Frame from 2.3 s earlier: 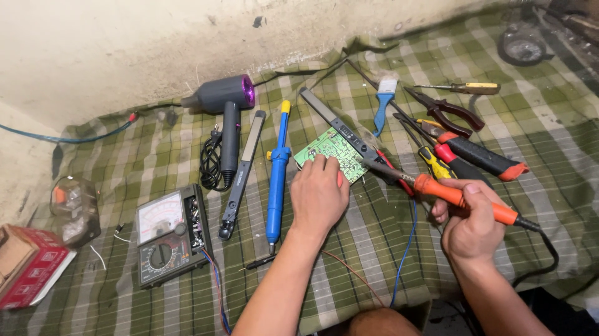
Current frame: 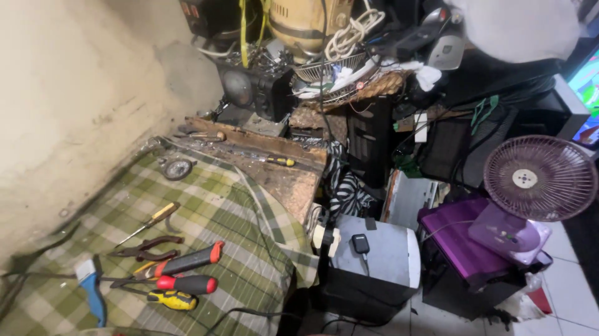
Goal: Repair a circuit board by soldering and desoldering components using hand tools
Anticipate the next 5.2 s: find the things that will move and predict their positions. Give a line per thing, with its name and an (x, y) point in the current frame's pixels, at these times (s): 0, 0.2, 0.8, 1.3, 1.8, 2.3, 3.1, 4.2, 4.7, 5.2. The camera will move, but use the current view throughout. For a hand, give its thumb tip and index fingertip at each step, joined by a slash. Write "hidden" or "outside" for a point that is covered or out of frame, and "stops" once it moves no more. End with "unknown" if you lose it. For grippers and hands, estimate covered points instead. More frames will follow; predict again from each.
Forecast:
orange-handled soldering iron: hidden (167, 308) (179, 320) outside outside outside outside outside outside outside
right hand: (157, 313)/(127, 316) (177, 309)/(140, 326) (189, 310)/(174, 309) (172, 332)/(157, 329) (171, 332)/(159, 330) (172, 335)/(162, 333) outside outside outside outside

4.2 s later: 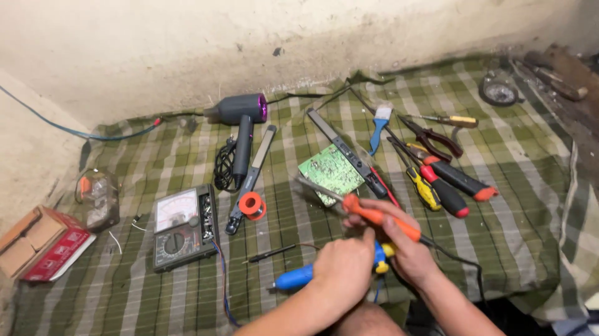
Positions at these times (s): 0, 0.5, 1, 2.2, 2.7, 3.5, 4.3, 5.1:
orange-handled soldering iron: (365, 211) (410, 206) (405, 208) (406, 208) (404, 207) (405, 206) (361, 214) (553, 55)
blue and yellow desoldering pump: (323, 271) (265, 121) (272, 132) (273, 133) (273, 134) (285, 132) (323, 283) (258, 139)
left hand: (360, 256)/(366, 238) (249, 118)/(263, 106) (266, 137)/(274, 122) (265, 137)/(275, 124) (266, 139)/(275, 124) (284, 134)/(290, 125) (364, 264)/(367, 249) (228, 132)/(251, 124)
right hand: (384, 220)/(359, 205) (423, 215)/(410, 196) (417, 216)/(407, 199) (418, 214)/(407, 198) (415, 213)/(404, 199) (417, 213)/(405, 197) (388, 222)/(358, 207) (569, 47)/(540, 56)

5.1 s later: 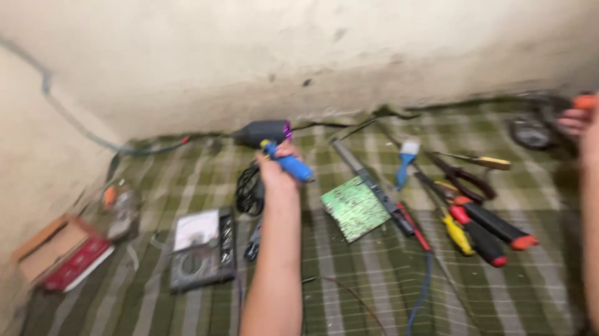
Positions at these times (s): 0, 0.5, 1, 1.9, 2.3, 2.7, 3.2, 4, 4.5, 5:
orange-handled soldering iron: (586, 102) (516, 167) (432, 247) (431, 246) (431, 245) (432, 246) (429, 246) (401, 232) (452, 230) (432, 242)
blue and yellow desoldering pump: (284, 161) (278, 156) (290, 155) (303, 158) (303, 159) (305, 160) (320, 160) (363, 304) (370, 233) (283, 166)
left hand: (256, 151)/(279, 146) (243, 145)/(278, 135) (277, 159)/(290, 144) (293, 162)/(303, 147) (293, 165)/(305, 150) (297, 167)/(307, 151) (319, 163)/(323, 153) (357, 310)/(362, 290) (375, 263)/(370, 240) (268, 171)/(283, 153)

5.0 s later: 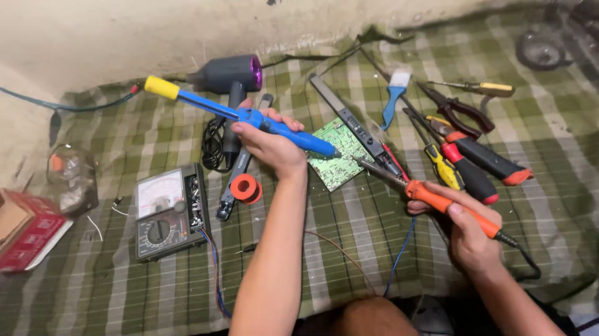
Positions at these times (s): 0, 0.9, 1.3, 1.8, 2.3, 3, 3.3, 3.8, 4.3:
orange-handled soldering iron: (431, 198) (429, 199) (430, 199) (428, 200) (461, 154) (458, 164) (434, 191) stops
blue and yellow desoldering pump: (253, 119) (266, 120) (267, 120) (273, 124) (364, 207) (368, 232) (248, 98) (256, 109) (259, 109)
left hand: (234, 127)/(252, 102) (252, 129)/(269, 105) (252, 132)/(270, 105) (270, 126)/(277, 110) (357, 219)/(360, 204) (389, 262)/(372, 224) (228, 107)/(251, 77) (242, 119)/(256, 94) (246, 116)/(262, 98)
right hand: (449, 210)/(428, 187) (447, 209)/(426, 187) (446, 209)/(427, 186) (446, 209)/(426, 186) (514, 177)/(472, 155) (497, 178)/(453, 155) (456, 200)/(433, 178) (449, 199)/(426, 179) (451, 192)/(428, 178)

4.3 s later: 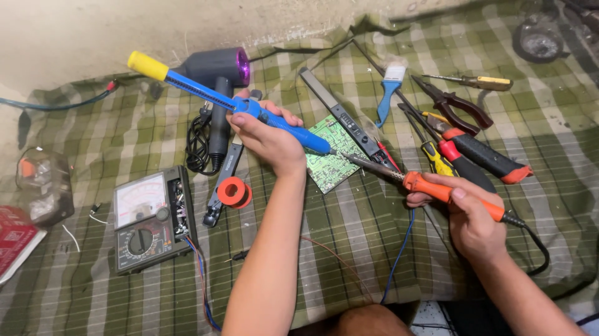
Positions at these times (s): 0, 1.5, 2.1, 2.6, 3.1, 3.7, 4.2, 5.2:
orange-handled soldering iron: (431, 189) (432, 188) (467, 171) (383, 203) (438, 201) (432, 201) stops
blue and yellow desoldering pump: (246, 108) (261, 105) (273, 125) (342, 280) (243, 99) (257, 116) (255, 114) (265, 122)
left hand: (232, 117)/(249, 95) (248, 113)/(261, 92) (296, 149)/(300, 132) (368, 264)/(372, 237) (215, 115)/(255, 76) (235, 127)/(257, 96) (236, 127)/(257, 97) (250, 137)/(265, 104)
right hand: (453, 193)/(428, 178) (454, 191)/(429, 176) (501, 181)/(463, 157) (419, 216)/(375, 187) (463, 210)/(436, 188) (454, 211)/(429, 188) stops

